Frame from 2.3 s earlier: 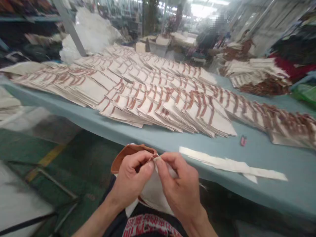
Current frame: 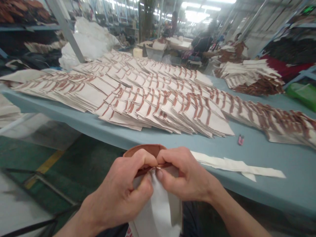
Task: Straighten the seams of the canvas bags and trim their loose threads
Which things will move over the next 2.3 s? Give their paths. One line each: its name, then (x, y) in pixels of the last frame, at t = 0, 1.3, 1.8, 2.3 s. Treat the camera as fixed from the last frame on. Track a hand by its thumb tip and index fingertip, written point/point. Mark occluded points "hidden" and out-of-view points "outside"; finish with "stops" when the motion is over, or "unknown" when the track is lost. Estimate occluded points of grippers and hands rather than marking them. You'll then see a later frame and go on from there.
cream canvas bag with brown lining: (154, 196) (155, 200) (156, 200) (157, 202)
left hand: (146, 173)/(154, 177) (161, 174)/(148, 191) (155, 188)/(145, 203) (159, 195)/(145, 201)
right hand: (159, 171)/(166, 178) (165, 181)/(170, 187) (156, 194)/(171, 200) (165, 182)/(169, 201)

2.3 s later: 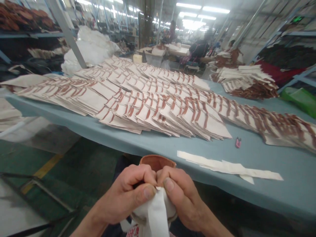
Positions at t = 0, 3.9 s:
right hand: (163, 182)/(167, 201) (163, 149)/(162, 152)

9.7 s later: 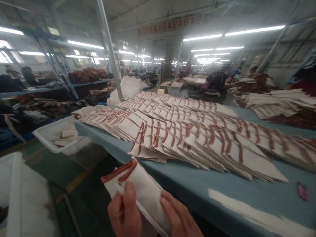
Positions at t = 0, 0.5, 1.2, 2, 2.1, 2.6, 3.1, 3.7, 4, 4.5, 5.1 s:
cream canvas bag with brown lining: (141, 194) (183, 236) outside outside outside outside outside outside outside outside (180, 235)
left hand: (133, 182)/(140, 188) (170, 234)/(173, 223) (177, 224)/(174, 227) outside outside outside outside outside outside (180, 234)/outside (183, 236)/outside
right hand: (161, 222)/(158, 200) outside outside outside outside outside outside outside outside outside (190, 236)/outside

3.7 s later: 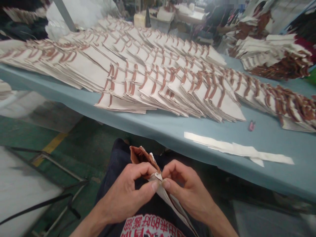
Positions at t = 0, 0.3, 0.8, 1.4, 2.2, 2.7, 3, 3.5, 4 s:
cream canvas bag with brown lining: (158, 183) (158, 183) (152, 177) (152, 171) (152, 185) (146, 182) (148, 187) (144, 188) (142, 190)
left hand: (156, 180)/(156, 190) (157, 178)/(156, 187) (151, 171)/(151, 181) (155, 170)/(156, 175) (151, 176)/(153, 180) (149, 169)/(147, 180) (147, 176)/(151, 186) (145, 184)/(149, 193) (144, 185)/(138, 199)
right hand: (157, 181)/(162, 183) (158, 179)/(162, 181) (160, 177)/(155, 179) (161, 170)/(161, 179) (157, 172)/(160, 183) (155, 176)/(154, 184) (158, 176)/(157, 179) (150, 184)/(147, 181) (150, 173)/(150, 182)

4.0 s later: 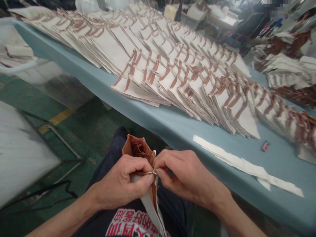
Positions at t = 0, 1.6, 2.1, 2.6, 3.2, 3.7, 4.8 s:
cream canvas bag with brown lining: (147, 179) (162, 162) (159, 158) (156, 154) (172, 158) (178, 154) (170, 162)
left hand: (149, 175)/(142, 187) (165, 160)/(162, 168) unknown
right hand: (159, 164)/(156, 173) (173, 163)/(166, 167) (183, 153)/(184, 155) (196, 139)/(196, 141) (198, 135)/(193, 137) (199, 133)/(192, 139) (195, 132)/(192, 138)

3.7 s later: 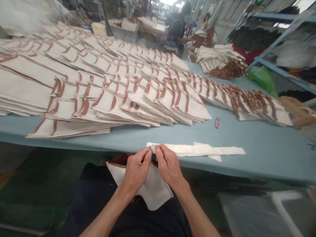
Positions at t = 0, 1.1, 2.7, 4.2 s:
cream canvas bag with brown lining: (144, 183) (141, 195) (145, 190) outside
small white fabric strip: (154, 148) (154, 148) (280, 132) (142, 206)
left hand: (151, 151)/(155, 149) (148, 157)/(150, 147) (150, 156)/(150, 143) (148, 217)/(151, 228)
right hand: (156, 148)/(153, 156) (153, 148)/(154, 155) (287, 127)/(278, 135) unknown

